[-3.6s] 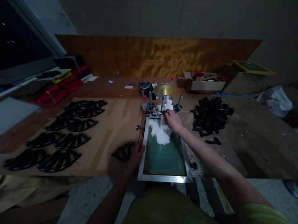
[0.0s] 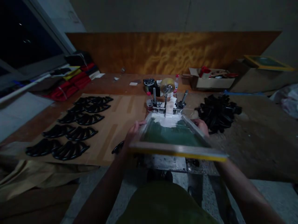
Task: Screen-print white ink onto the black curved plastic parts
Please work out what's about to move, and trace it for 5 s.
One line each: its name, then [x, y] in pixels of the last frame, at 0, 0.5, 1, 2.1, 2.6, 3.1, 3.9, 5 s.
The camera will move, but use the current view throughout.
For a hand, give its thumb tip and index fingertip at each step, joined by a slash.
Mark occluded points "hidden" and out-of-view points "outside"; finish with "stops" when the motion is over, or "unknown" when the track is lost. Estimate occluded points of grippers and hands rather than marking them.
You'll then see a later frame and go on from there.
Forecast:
aluminium screen frame with green mesh: [172, 134] [166, 145] [167, 144] [177, 111] stops
small ink-covered squeegee: [169, 108] [167, 123] [164, 132] [169, 103] stops
fan-shaped bunch of black curved parts: [119, 147] [119, 147] [119, 147] [119, 147] [119, 147] [119, 147] [115, 146] [114, 141]
black curved plastic part: hidden hidden hidden [155, 141] [109, 160] [111, 156] hidden hidden
black curved plastic part: hidden hidden hidden hidden [204, 129] [187, 131] [168, 133] [168, 133]
left hand: [138, 122]/[146, 126] [147, 142]/[146, 137] [147, 141]/[146, 137] [155, 142]/[159, 145] [111, 159]/[119, 162] [118, 154]/[119, 158] [129, 150]/[126, 146] [125, 149]/[125, 144]
right hand: [189, 122]/[188, 121] [170, 125]/[169, 124] [170, 135]/[167, 135] [160, 146]/[160, 144] [207, 135]/[203, 133] [190, 135]/[187, 132] [131, 146]/[131, 145] [125, 148]/[127, 147]

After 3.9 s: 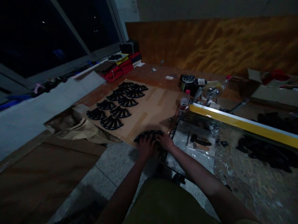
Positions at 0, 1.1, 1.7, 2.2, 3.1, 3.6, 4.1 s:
fan-shaped bunch of black curved parts: [150, 136] [147, 130] [154, 95] [153, 86] [155, 89] stops
left hand: [154, 141]/[151, 136] [150, 139]/[151, 135] [157, 104]/[156, 101] [155, 91]/[156, 89] [144, 84]/[145, 85] stops
right hand: [157, 139]/[157, 138] [152, 138]/[152, 137] [155, 103]/[159, 104] unknown

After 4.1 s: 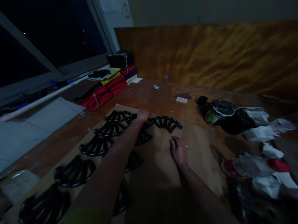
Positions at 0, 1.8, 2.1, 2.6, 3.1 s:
left hand: [148, 118]/[150, 116] outside outside unknown
right hand: [173, 141]/[172, 138] outside outside outside outside

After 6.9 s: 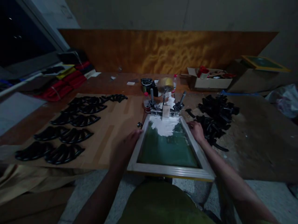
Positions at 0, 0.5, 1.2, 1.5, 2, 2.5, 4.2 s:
aluminium screen frame with green mesh: [168, 143] [163, 146] [165, 148] [170, 133] [175, 115] [175, 115] [163, 147]
small ink-covered squeegee: [166, 112] [165, 129] [166, 116] [169, 106] [169, 106] [169, 106] [169, 119]
black curved plastic part: hidden hidden hidden hidden [159, 141] hidden [120, 146]
left hand: [139, 131]/[143, 131] [145, 141]/[145, 137] [142, 138]/[142, 134] [136, 120]/[143, 122] [157, 143]/[161, 145] unknown
right hand: [187, 124]/[185, 120] [169, 131]/[166, 130] [168, 120]/[164, 111] [186, 113]/[184, 111] [166, 144]/[165, 142] [185, 136]/[179, 136] [169, 122]/[168, 122]

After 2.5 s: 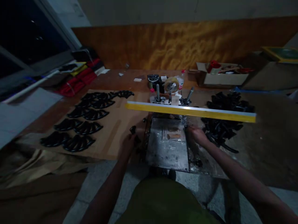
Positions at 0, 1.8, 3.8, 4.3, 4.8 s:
aluminium screen frame with green mesh: [182, 110] [167, 143] [179, 113] [179, 113] [172, 139]
small ink-covered squeegee: [175, 100] [174, 115] [177, 104] stops
black curved plastic part: [189, 129] hidden [114, 144] [123, 144] [119, 144]
black curved plastic part: hidden hidden [211, 137] [170, 131] hidden
right hand: [190, 134]/[184, 133] [174, 119]/[173, 119] [214, 142]/[212, 138] [174, 135]/[170, 132] [195, 121]/[192, 117]

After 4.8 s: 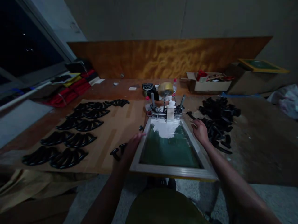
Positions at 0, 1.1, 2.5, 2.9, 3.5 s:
aluminium screen frame with green mesh: [169, 144] [165, 149] [172, 117] [172, 117] [169, 144]
small ink-covered squeegee: [170, 114] [165, 130] [168, 109] stops
black curved plastic part: hidden hidden [218, 150] [175, 138] hidden
right hand: [189, 125]/[186, 122] [168, 133]/[164, 130] [220, 150]/[220, 147] [180, 141]/[178, 138] [187, 130]/[184, 129]

